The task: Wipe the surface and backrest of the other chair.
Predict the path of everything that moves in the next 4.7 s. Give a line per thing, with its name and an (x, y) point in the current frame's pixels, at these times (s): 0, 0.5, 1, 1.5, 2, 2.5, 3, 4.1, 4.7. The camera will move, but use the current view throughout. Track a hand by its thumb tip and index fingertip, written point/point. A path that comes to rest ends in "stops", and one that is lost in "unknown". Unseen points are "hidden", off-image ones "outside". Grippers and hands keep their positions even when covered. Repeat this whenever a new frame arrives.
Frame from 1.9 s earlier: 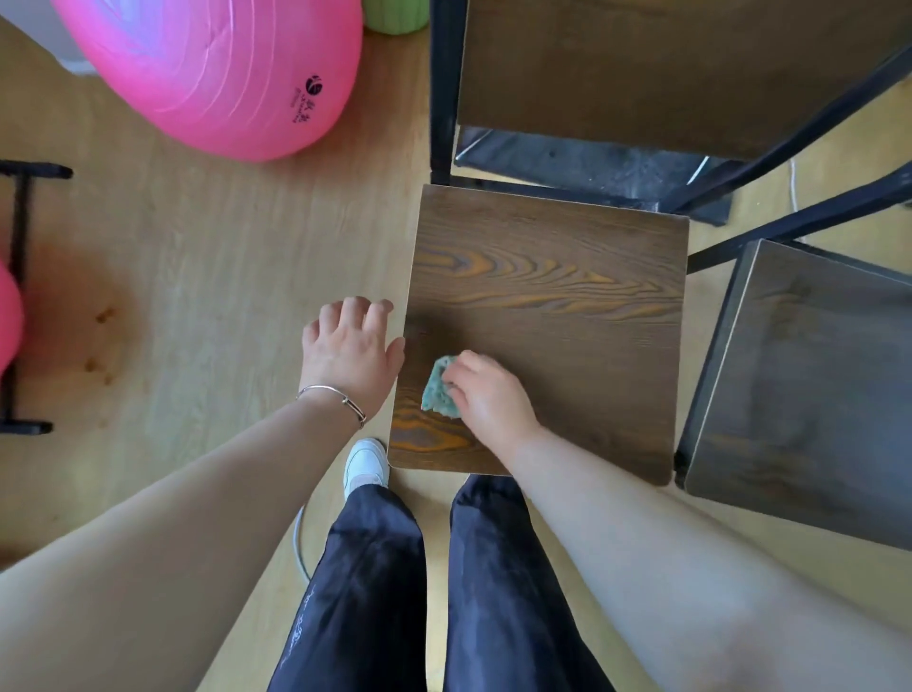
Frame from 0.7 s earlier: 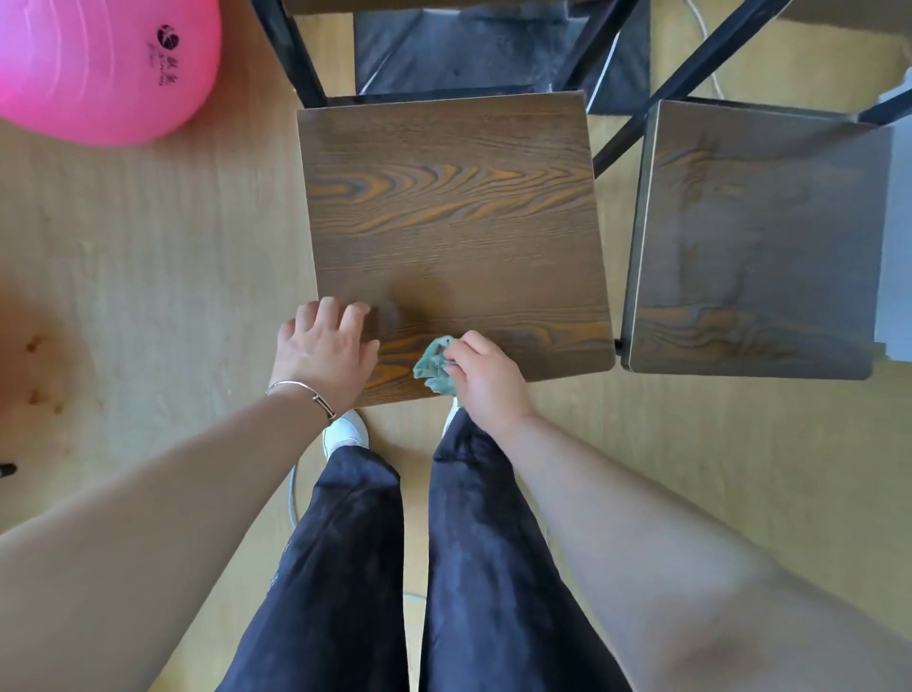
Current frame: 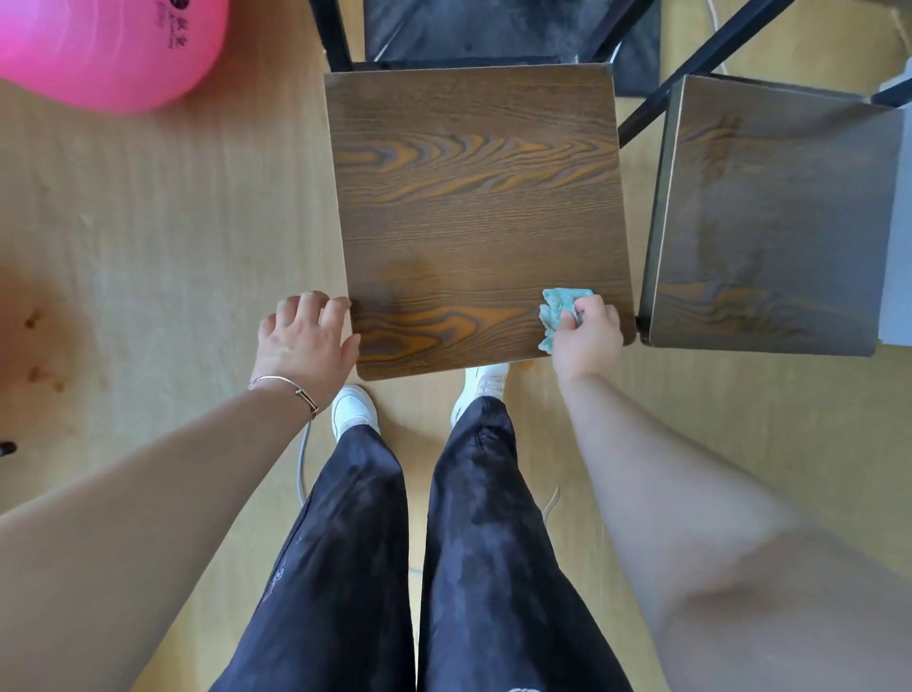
small crumpled teal cloth: (561, 314) (436, 332) (355, 332) (383, 203) (486, 192) (505, 180) (561, 100) outside outside
left hand: (353, 334)/(340, 302) (284, 351)/(272, 318) (244, 352)/(228, 320) (248, 313)/(228, 284) (373, 268)/(354, 238) (396, 251)/(376, 220) (426, 143)/(397, 100) outside outside
right hand: (575, 316)/(575, 319) (449, 333)/(448, 336) (373, 338)/(373, 338) (400, 189)/(399, 190) (503, 217)/(482, 161) (510, 187)/(513, 148) (552, 100)/(567, 77) outside outside

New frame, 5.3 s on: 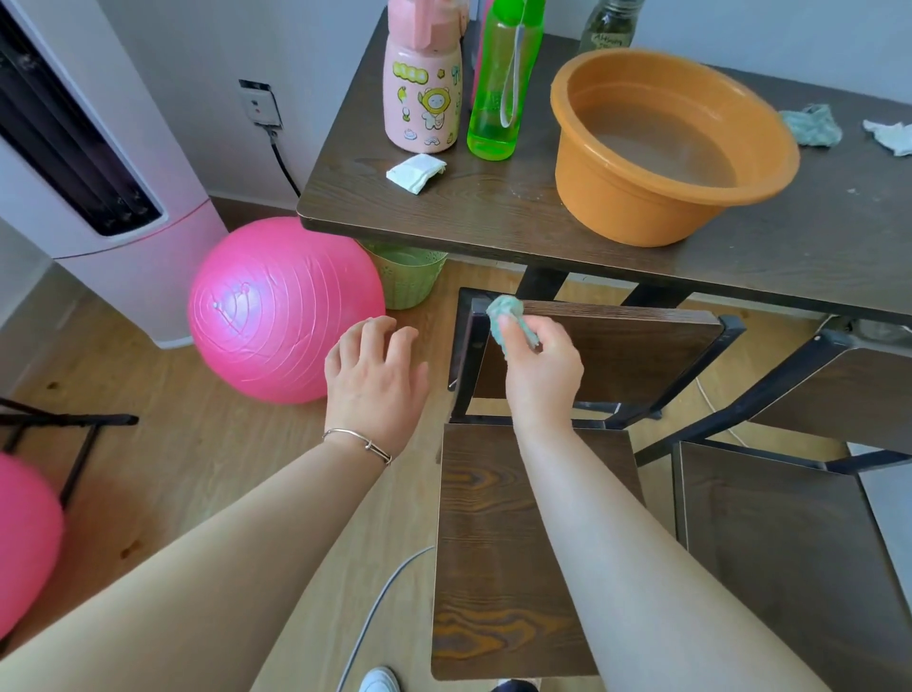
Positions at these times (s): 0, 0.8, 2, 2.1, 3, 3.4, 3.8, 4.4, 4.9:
small crumpled teal cloth: (506, 318) (478, 391) (595, 353) (578, 383) (699, 354) (671, 387) (727, 340) (631, 421) (611, 436)
left hand: (415, 366)/(405, 340) (397, 404)/(391, 383) (512, 421)/(501, 395) (523, 422)/(511, 396) (603, 423)/(587, 398) (623, 427)/(606, 403) (625, 430)/(608, 406) (576, 458)/(560, 437) (558, 468)/(544, 449)
right hand: (510, 316)/(515, 316) (473, 392)/(479, 398) (594, 361)/(601, 359) (582, 389)/(588, 388) (702, 359)/(702, 362) (675, 389)/(674, 391) (733, 345)/(735, 346) (635, 420)/(633, 423) (612, 439)/(615, 441)

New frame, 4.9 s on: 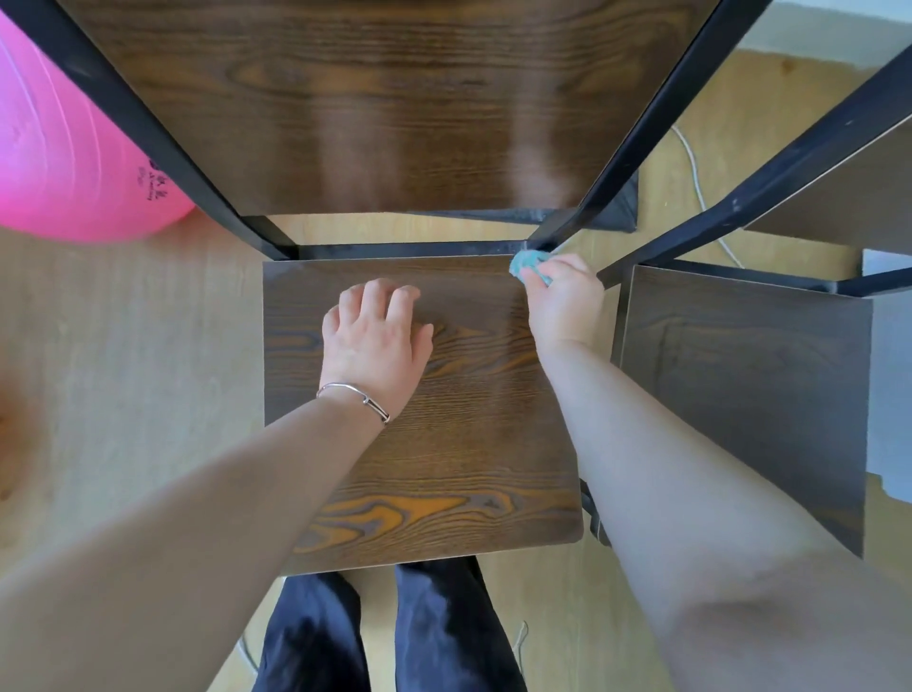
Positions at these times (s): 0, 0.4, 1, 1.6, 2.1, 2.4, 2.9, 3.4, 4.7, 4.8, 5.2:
small crumpled teal cloth: (529, 264) (475, 341) (453, 308) (499, 259) (507, 245) (506, 238) (491, 245) (484, 245) (435, 247) (400, 248) (302, 254)
left hand: (421, 324)/(407, 294) (397, 364)/(384, 329) (359, 362)/(347, 329) (409, 308)/(396, 274) (412, 309)/(401, 276) (414, 311)/(402, 280) (414, 292)/(400, 260) (415, 290)/(399, 264) (336, 316)/(321, 288) (315, 320)/(299, 295) (255, 349)/(243, 325)
right hand: (529, 269)/(535, 271) (474, 339)/(487, 309) (458, 303)/(459, 273) (503, 271)/(504, 233) (514, 255)/(522, 229) (503, 259)/(515, 227) (502, 252)/(505, 229) (501, 262)/(506, 231) (433, 242)/(441, 238) (398, 246)/(408, 243) (303, 255)/(303, 241)

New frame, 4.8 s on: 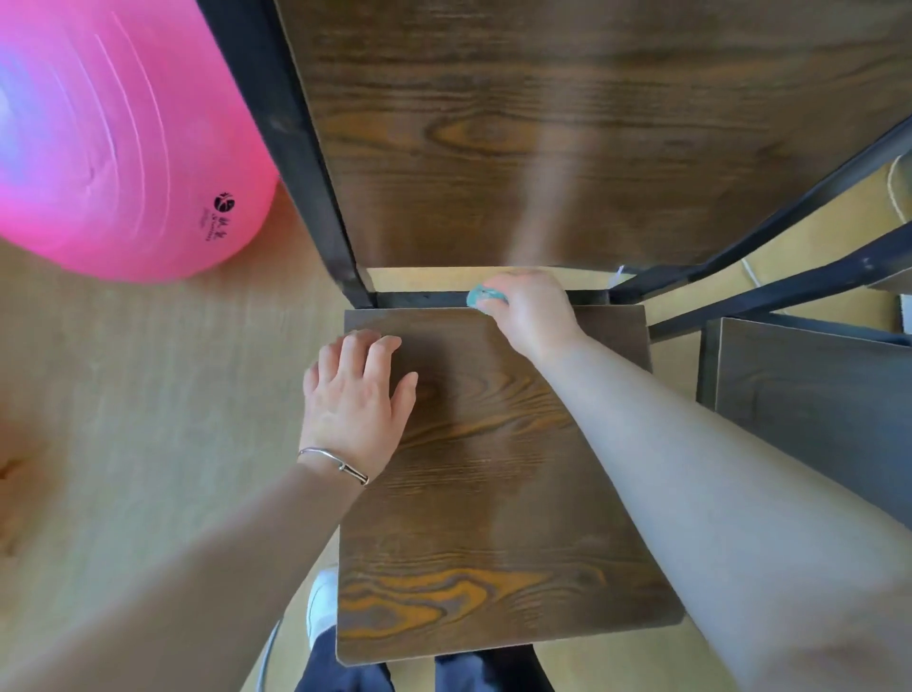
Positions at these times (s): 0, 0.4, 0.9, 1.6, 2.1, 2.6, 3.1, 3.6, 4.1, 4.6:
small crumpled teal cloth: (483, 297) (385, 303) (391, 373) (355, 354) (407, 531) (483, 470) (622, 391) (619, 484) (650, 514) (474, 575)
left hand: (405, 374)/(385, 346) (346, 406)/(327, 379) (332, 438)/(315, 403) (271, 504)/(258, 463) (322, 544)/(310, 497) (373, 546)/(357, 504) (465, 540)/(446, 498) (507, 532)/(486, 490) (473, 571)/(454, 531) (369, 617)/(349, 572)
right hand: (483, 296)/(489, 292) (388, 304)/(386, 289) (401, 401)/(396, 388) (373, 372)/(366, 350) (437, 552)/(414, 521) (513, 490)/(510, 489) (643, 401)/(636, 368) (621, 513)/(620, 496) (665, 531)/(665, 502) (491, 601)/(487, 582)

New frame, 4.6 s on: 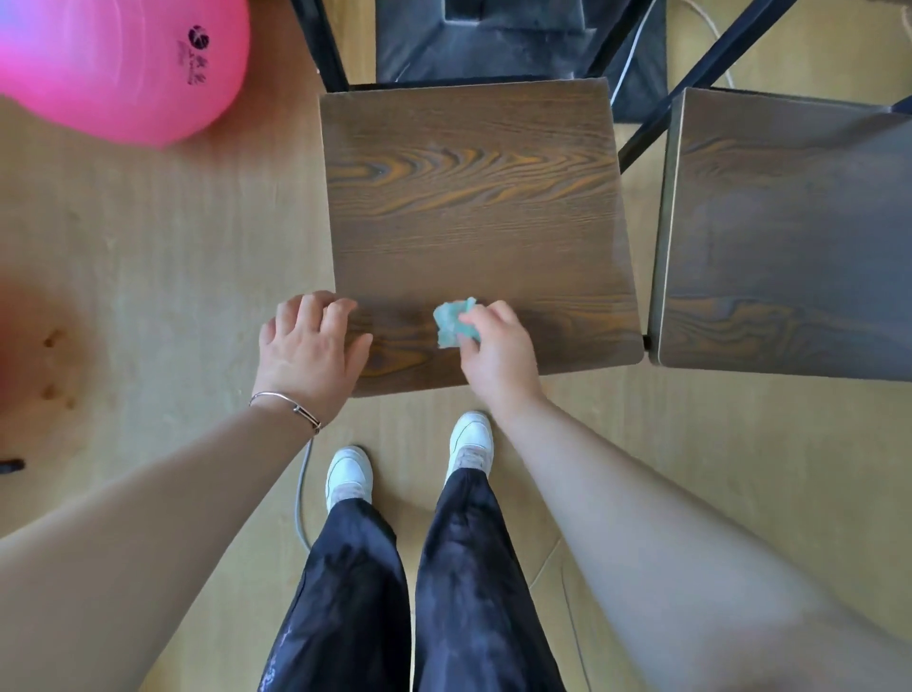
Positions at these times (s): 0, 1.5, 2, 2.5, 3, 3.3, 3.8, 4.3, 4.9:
small crumpled teal cloth: (455, 322) (417, 341) (478, 337) (311, 406) (303, 283) hidden hidden hidden hidden
left hand: (362, 338)/(343, 309) (331, 366)/(313, 340) (318, 379)/(304, 351) (243, 388)/(226, 358) outside unknown
right hand: (470, 343)/(466, 328) (443, 360)/(428, 345) (491, 366)/(479, 352) (331, 412)/(320, 404) (319, 302)/(325, 256) unknown

